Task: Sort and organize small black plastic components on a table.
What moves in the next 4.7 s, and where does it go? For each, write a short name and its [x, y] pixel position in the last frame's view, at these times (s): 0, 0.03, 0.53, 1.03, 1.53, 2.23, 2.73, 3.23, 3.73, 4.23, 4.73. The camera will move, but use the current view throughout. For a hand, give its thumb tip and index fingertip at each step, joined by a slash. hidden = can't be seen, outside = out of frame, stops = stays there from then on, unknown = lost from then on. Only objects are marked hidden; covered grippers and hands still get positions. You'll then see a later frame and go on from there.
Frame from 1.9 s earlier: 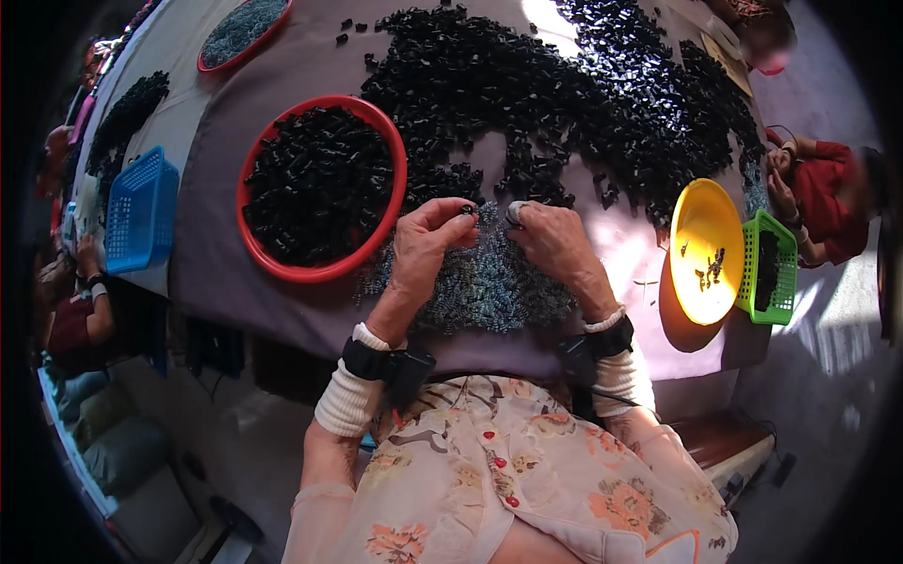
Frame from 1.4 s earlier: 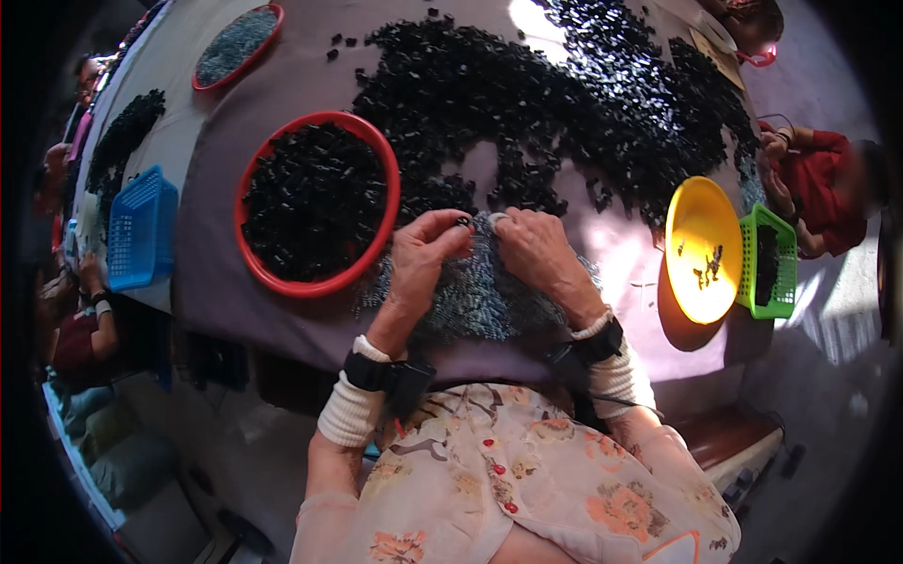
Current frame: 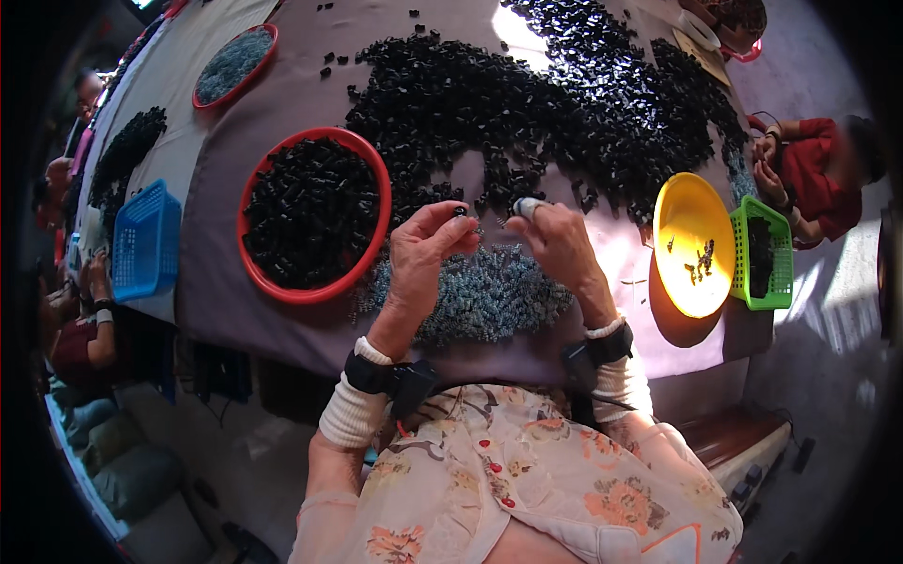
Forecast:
small black plastic clip piece: [460, 211] [459, 214] [470, 218] [480, 222] [484, 217] [483, 213] [485, 221] stops
small black plastic clip piece: hidden hidden hidden [546, 216] [500, 214] [499, 213] [495, 217] [497, 213] [497, 214] stops
right hand: [521, 220]/[529, 216] [523, 215]/[532, 211] [558, 218]/[554, 206] [539, 223]/[548, 215] [501, 232]/[503, 219] [500, 226]/[506, 211] [501, 228]/[505, 216] [504, 227]/[507, 210] [503, 228]/[507, 213] [504, 227]/[504, 217] [510, 232]/[508, 225]

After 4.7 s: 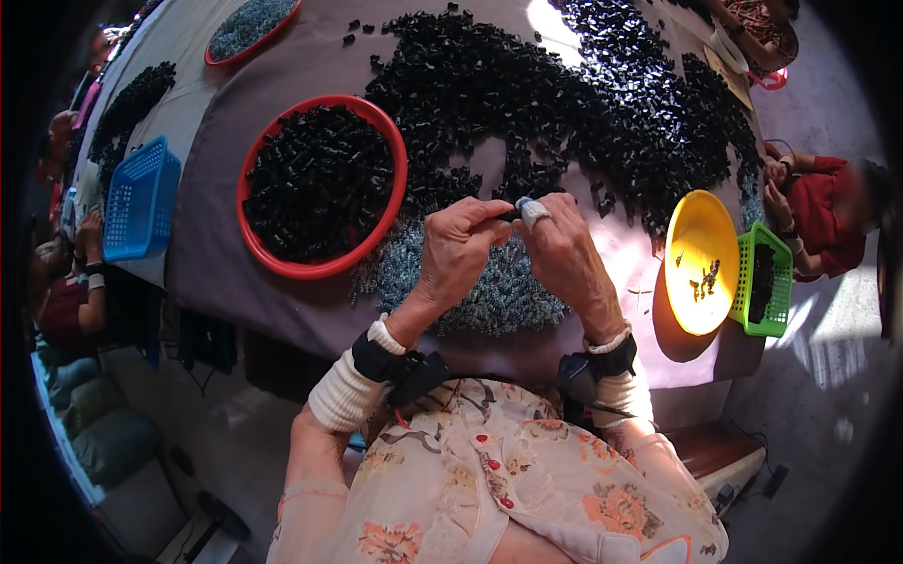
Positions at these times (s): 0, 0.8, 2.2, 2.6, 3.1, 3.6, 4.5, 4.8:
small black plastic clip piece: hidden hidden hidden hidden [531, 211] [490, 204] [501, 224] [504, 224]
left hand: [500, 222]/[509, 208] [499, 214]/[513, 218] [449, 184]/[470, 191] [322, 174]/[358, 175] [504, 220]/[508, 211] [476, 203]/[484, 199] [490, 225]/[499, 214] [494, 225]/[502, 214]
right hand: [528, 227]/[528, 219] [513, 231]/[528, 220] [544, 212]/[561, 202] [543, 213]/[544, 207] [530, 223]/[534, 212] [525, 217]/[530, 209] [512, 227]/[521, 222] [518, 227]/[520, 218]

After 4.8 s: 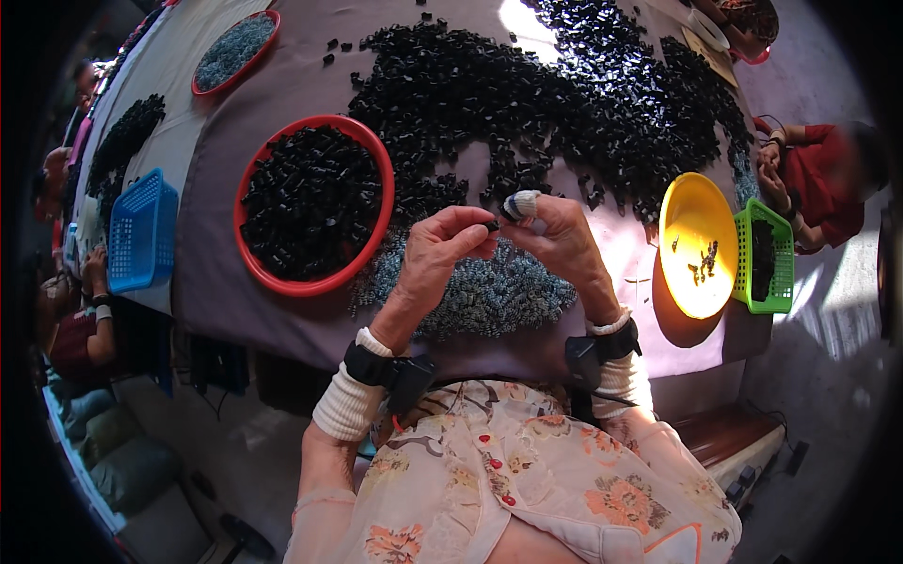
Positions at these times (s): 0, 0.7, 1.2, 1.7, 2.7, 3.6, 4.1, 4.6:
small black plastic clip piece: [492, 226] [503, 247] [497, 244] stops
left hand: [482, 227]/[489, 216] [500, 256]/[506, 238] [493, 254]/[498, 236] [493, 249]/[501, 230] stops
right hand: [505, 228]/[507, 219] [514, 246]/[520, 233] [506, 242]/[502, 220] [508, 236]/[503, 217] [506, 228]/[503, 221] [505, 240]/[510, 230] [509, 243]/[512, 230] [509, 234]/[514, 224]

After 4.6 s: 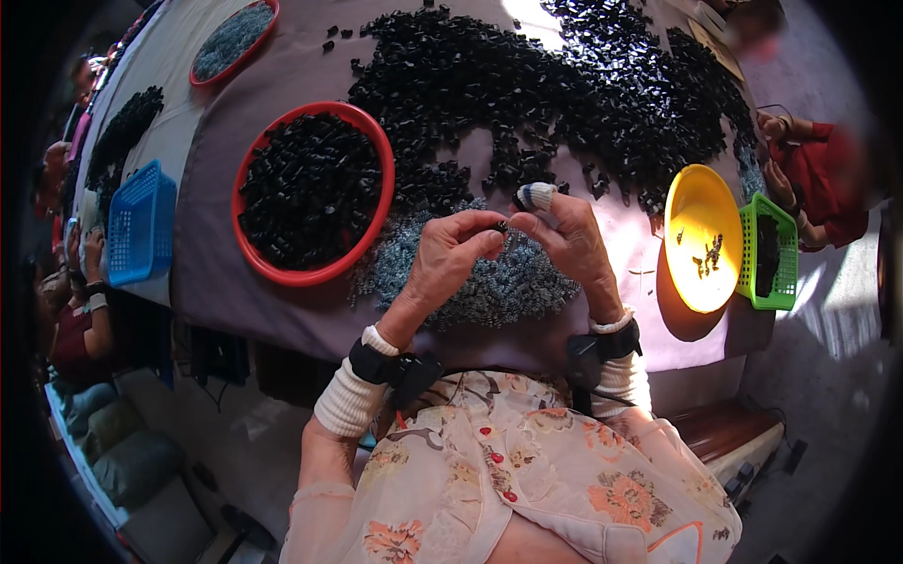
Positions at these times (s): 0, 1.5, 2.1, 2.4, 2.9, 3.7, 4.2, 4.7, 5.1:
small black plastic clip piece: [501, 227] [501, 225] [461, 204] [457, 207] [475, 195] [502, 171] [505, 180] stops
small black plastic clip piece: hidden hidden hidden hidden [494, 198] [524, 167] [517, 176] stops
left hand: [497, 235]/[504, 220] [498, 235]/[506, 222] [462, 213]/[469, 200] [453, 211]/[458, 199] [472, 204]/[479, 192] [503, 180]/[507, 161] [506, 189]/[508, 168] [507, 190]/[508, 169] [504, 195]/[506, 175]
right hand: [511, 223]/[517, 212] [513, 228]/[520, 221] [517, 203]/[516, 190] [496, 186]/[494, 184] [501, 214]/[509, 205] [527, 186]/[536, 167] [524, 193]/[527, 178] stops

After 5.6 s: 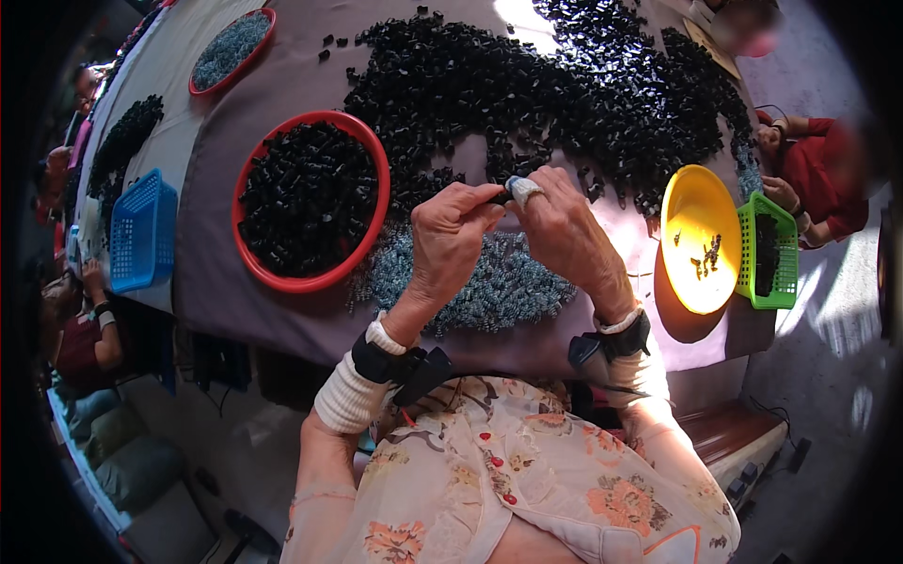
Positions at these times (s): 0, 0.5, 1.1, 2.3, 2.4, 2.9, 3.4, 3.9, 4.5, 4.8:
small black plastic clip piece: hidden hidden hidden hidden hidden [525, 218] [490, 204] [439, 198] [456, 212] [461, 215]
left hand: [493, 209]/[500, 188] [491, 213]/[497, 199] [487, 196]/[506, 205] [325, 181]/[358, 179] [368, 181]/[394, 182] [512, 228]/[515, 222] [484, 212]/[486, 196] [432, 201]/[438, 194] [456, 214]/[462, 210] [460, 216]/[466, 214]
right hand: [520, 207]/[521, 200] [524, 216]/[515, 207] [501, 221]/[519, 206] [555, 204]/[549, 196] [545, 204]/[541, 198] [526, 230]/[539, 223] [508, 212]/[512, 203] [498, 203]/[495, 203] [508, 210]/[508, 204] [526, 205]/[517, 188]

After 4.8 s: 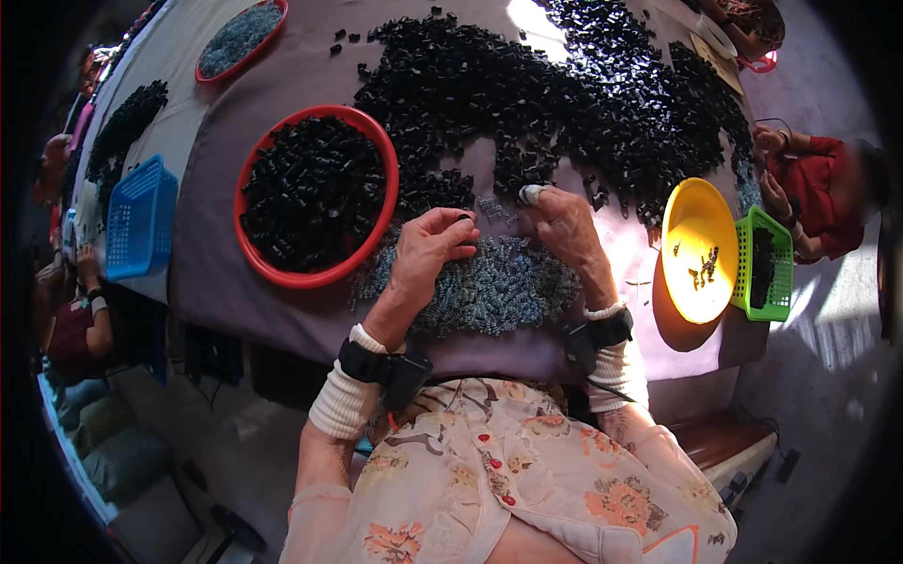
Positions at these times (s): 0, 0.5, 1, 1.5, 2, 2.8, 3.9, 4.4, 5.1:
small black plastic clip piece: [467, 217] [479, 221] [490, 222] [494, 220] [500, 234] [468, 214] [469, 214] [485, 210] [490, 194]
small black plastic clip piece: hidden hidden hidden hidden hidden hidden hidden [542, 202] [501, 194]
left hand: [466, 219]/[472, 217] [481, 228]/[484, 221] [494, 229]/[497, 217] [496, 228]/[497, 212] [497, 243]/[500, 231] [472, 226]/[474, 213] [470, 221]/[471, 211] [487, 216]/[489, 206] [489, 201]/[494, 186]
right hand: [531, 211]/[523, 194] [518, 225]/[528, 219] [500, 226]/[505, 218] [506, 225]/[507, 213] [512, 232]/[510, 223] [554, 201]/[556, 191] [555, 205]/[550, 193] [542, 206]/[546, 197] [507, 213]/[509, 198]

